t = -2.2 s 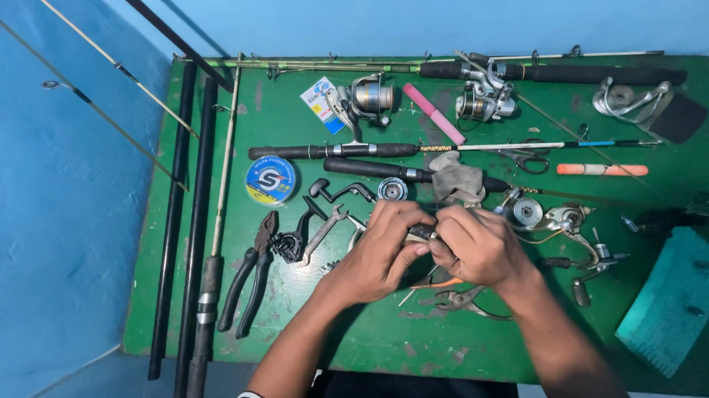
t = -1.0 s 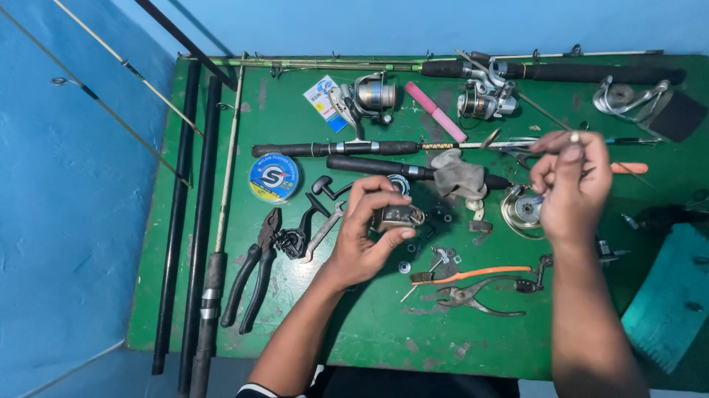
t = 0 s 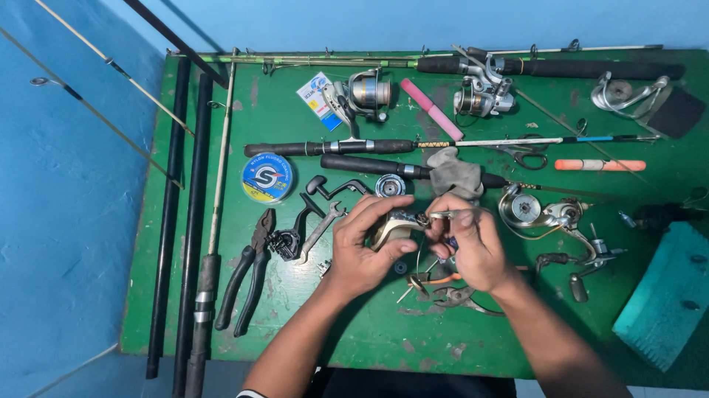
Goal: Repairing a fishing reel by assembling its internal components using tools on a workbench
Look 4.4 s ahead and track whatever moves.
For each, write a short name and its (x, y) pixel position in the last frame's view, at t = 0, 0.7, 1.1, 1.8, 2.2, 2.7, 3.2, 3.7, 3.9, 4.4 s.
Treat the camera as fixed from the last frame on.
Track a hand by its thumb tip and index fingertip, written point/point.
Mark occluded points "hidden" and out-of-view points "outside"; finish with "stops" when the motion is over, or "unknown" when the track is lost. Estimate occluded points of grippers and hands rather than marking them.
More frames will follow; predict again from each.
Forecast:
silver-gold reel rotor: (397, 228) (393, 227) (394, 227) (392, 228) (396, 227) (396, 231) (401, 236) (400, 243) stops
metal bail arm with wire: (442, 216) (428, 217) (427, 216) (425, 216) (426, 217) (425, 224) (424, 228) (424, 234) (425, 235) (427, 241)
left hand: (418, 245)/(407, 199) (405, 220)/(408, 200) (405, 216)/(411, 200) (406, 214)/(410, 200) (397, 211)/(409, 202) (392, 215)/(409, 207) (392, 219)/(406, 212) (392, 224)/(411, 216) (388, 220)/(417, 219) (387, 223)/(419, 225)
right hand: (465, 207)/(436, 235) (444, 202)/(431, 238) (439, 206)/(433, 239) (440, 209)/(434, 239) (436, 211)/(428, 230) (434, 225)/(420, 230) (432, 225)/(420, 235) (435, 236)/(420, 235) (435, 239)/(422, 235) (437, 245)/(421, 239)

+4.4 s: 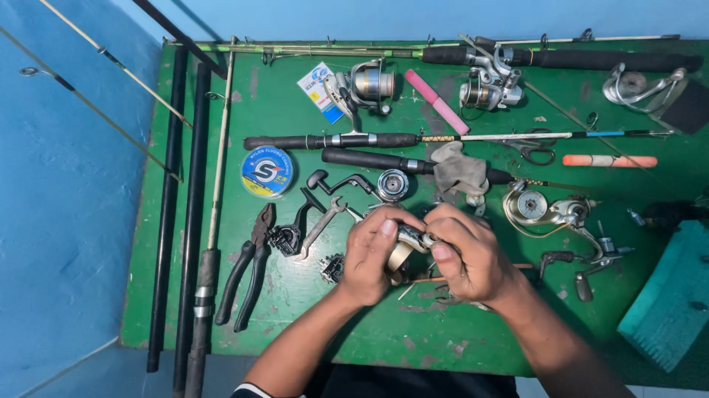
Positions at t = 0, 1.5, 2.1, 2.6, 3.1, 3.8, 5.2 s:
silver-gold reel rotor: (403, 248) (409, 254) (408, 260) (399, 263) (401, 262) (398, 259) (400, 230)
metal bail arm with wire: (429, 240) (431, 248) (437, 254) (436, 247) (435, 247) (435, 251) (449, 208)
left hand: (388, 221)/(421, 224) (402, 245)/(419, 235) (398, 241)/(420, 239) (398, 231)/(414, 223) (403, 225)/(424, 228) (406, 236)/(411, 224) (388, 227)/(415, 188)
right hand: (439, 246)/(423, 238) (429, 264)/(432, 247) (419, 289)/(430, 246) (421, 278)/(423, 239) (418, 257)/(426, 237) (415, 273)/(420, 236) (467, 186)/(443, 211)

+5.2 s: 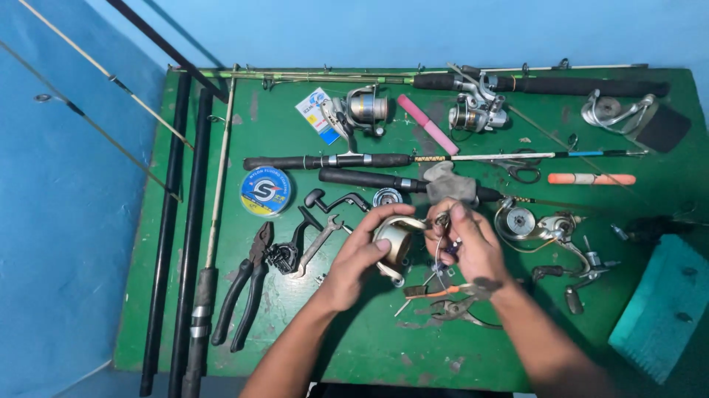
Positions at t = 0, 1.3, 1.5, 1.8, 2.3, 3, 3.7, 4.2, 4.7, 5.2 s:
metal bail arm with wire: (441, 224) (441, 229) (436, 228) (434, 233) (435, 235) (438, 229) (438, 223) (457, 248) (460, 256) (458, 254)
small blue-handled screwdriver: (454, 247) (453, 249) hidden hidden hidden hidden hidden hidden (478, 249) (478, 248)
left hand: (383, 243)/(408, 206) (416, 296)/(413, 208) (405, 286)/(410, 210) (380, 269)/(413, 222) (365, 247)/(413, 227) (402, 285)/(409, 218) (411, 260)/(405, 197) (406, 250)/(402, 221) (405, 245)/(399, 220) (411, 248)/(410, 222)
right hand: (456, 204)/(435, 228) (450, 203)/(431, 227) (451, 215)/(434, 232) (448, 224)/(434, 240) (447, 226)/(432, 243) (446, 222)/(433, 241) (447, 209)/(435, 233) (454, 226)/(445, 246) (421, 249)/(420, 232) (419, 248)/(418, 235)

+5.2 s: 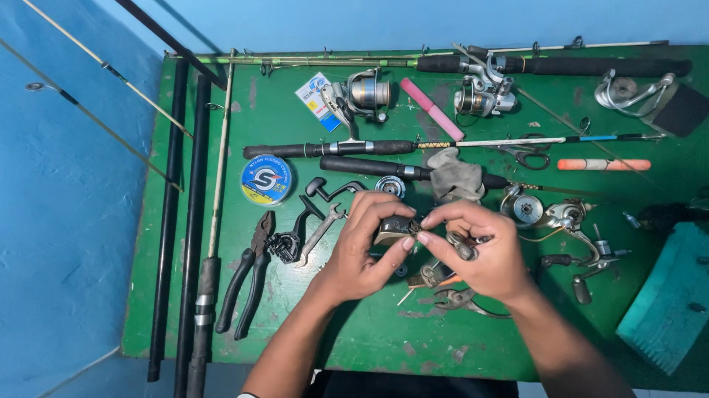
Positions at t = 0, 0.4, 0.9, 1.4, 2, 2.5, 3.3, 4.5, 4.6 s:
metal bail arm with wire: (462, 245) (464, 243) (462, 236) (438, 228) (430, 208) (438, 199) (437, 208) (448, 229) (450, 229)
small blue-handled screwdriver: (483, 239) (480, 232) (482, 234) (462, 263) (461, 252) (455, 252) (477, 236) (479, 235) (481, 230)
left hand: (412, 240)/(412, 213) (412, 247)/(413, 219) (396, 241)/(399, 217) (407, 242)/(402, 212) (401, 224)/(399, 196) (407, 225)/(404, 200) (415, 230)/(401, 208) (419, 232)/(413, 209) (421, 234)/(415, 211)
right hand: (421, 239)/(420, 225) (421, 245)/(422, 230) (435, 258)/(446, 222) (447, 229)/(429, 204) (443, 209)/(419, 200) (444, 203)/(430, 194) (447, 214)/(436, 189) (428, 231)/(429, 219) (431, 234)/(430, 220)

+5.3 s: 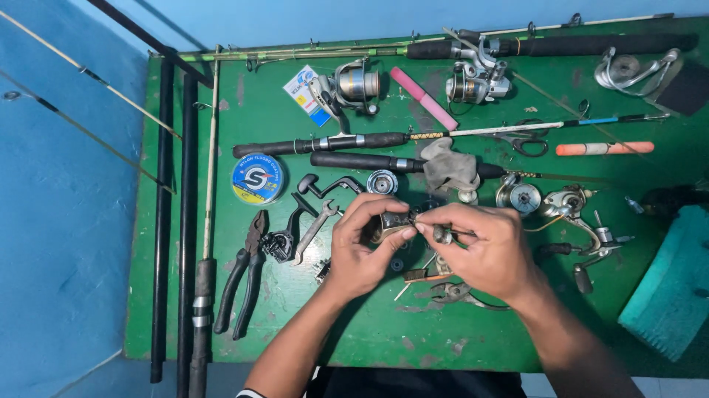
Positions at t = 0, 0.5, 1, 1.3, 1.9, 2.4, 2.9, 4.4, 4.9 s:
metal bail arm with wire: (443, 234) (464, 218) (459, 222) (458, 223) (453, 227) (434, 212) (433, 221) (430, 210) (448, 239)
small blue-handled screwdriver: hidden hidden (469, 260) (470, 257) (473, 250) (465, 260) (464, 262) (467, 223) (467, 233)
left hand: (414, 229)/(404, 207) (403, 227)/(395, 213) (410, 235)/(402, 221) (411, 235)/(402, 223) (401, 237)/(394, 216) (399, 233)/(397, 211) (402, 229)/(395, 208) (415, 233)/(406, 212) (410, 233)/(399, 210)
right hand: (422, 225)/(416, 226) (429, 217)/(418, 208) (423, 225)/(416, 222) (424, 226)/(421, 229) (458, 238)/(443, 206) (436, 226)/(415, 213) (447, 203)/(420, 205) (429, 211)/(431, 226) (423, 228)/(419, 222)

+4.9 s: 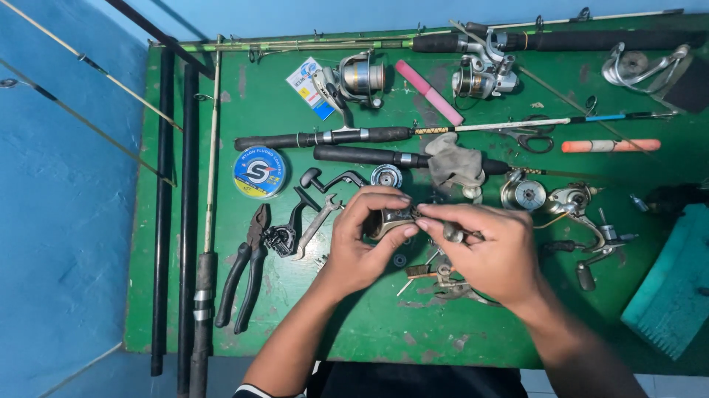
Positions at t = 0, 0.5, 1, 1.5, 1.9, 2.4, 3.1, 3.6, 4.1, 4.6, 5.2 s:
silver-gold reel rotor: (393, 221) (396, 224) (397, 228) (390, 239) (390, 237) (385, 227) (386, 225) (386, 224) (387, 226) (387, 234) (386, 235)
metal bail arm with wire: (453, 232) (450, 232) (459, 212) (439, 211) (447, 211) (430, 203) (425, 204) (422, 205) (422, 209) (424, 233) (427, 238)
small blue-handled screwdriver: (472, 227) (471, 237) (471, 247) (464, 243) (459, 240) (449, 247) (459, 214) (455, 217) (455, 225) (454, 234) (453, 233)
left hand: (415, 226)/(404, 203) (419, 230)/(411, 206) (392, 208)/(411, 206) (400, 226)/(404, 220) (400, 219)/(414, 214) (403, 218)/(407, 205) (403, 216)/(403, 203) (404, 215)/(402, 202) (403, 217)/(406, 204) (399, 236)/(407, 213) (404, 251)/(405, 216)
right hand: (428, 222)/(424, 215) (427, 231)/(424, 220) (464, 191)/(444, 204) (453, 198)/(431, 204) (443, 220)/(427, 201) (443, 196)/(421, 188) (431, 204)/(422, 191) (430, 205)/(421, 194) (430, 211)/(420, 197) (430, 245)/(418, 221) (439, 251)/(422, 225)

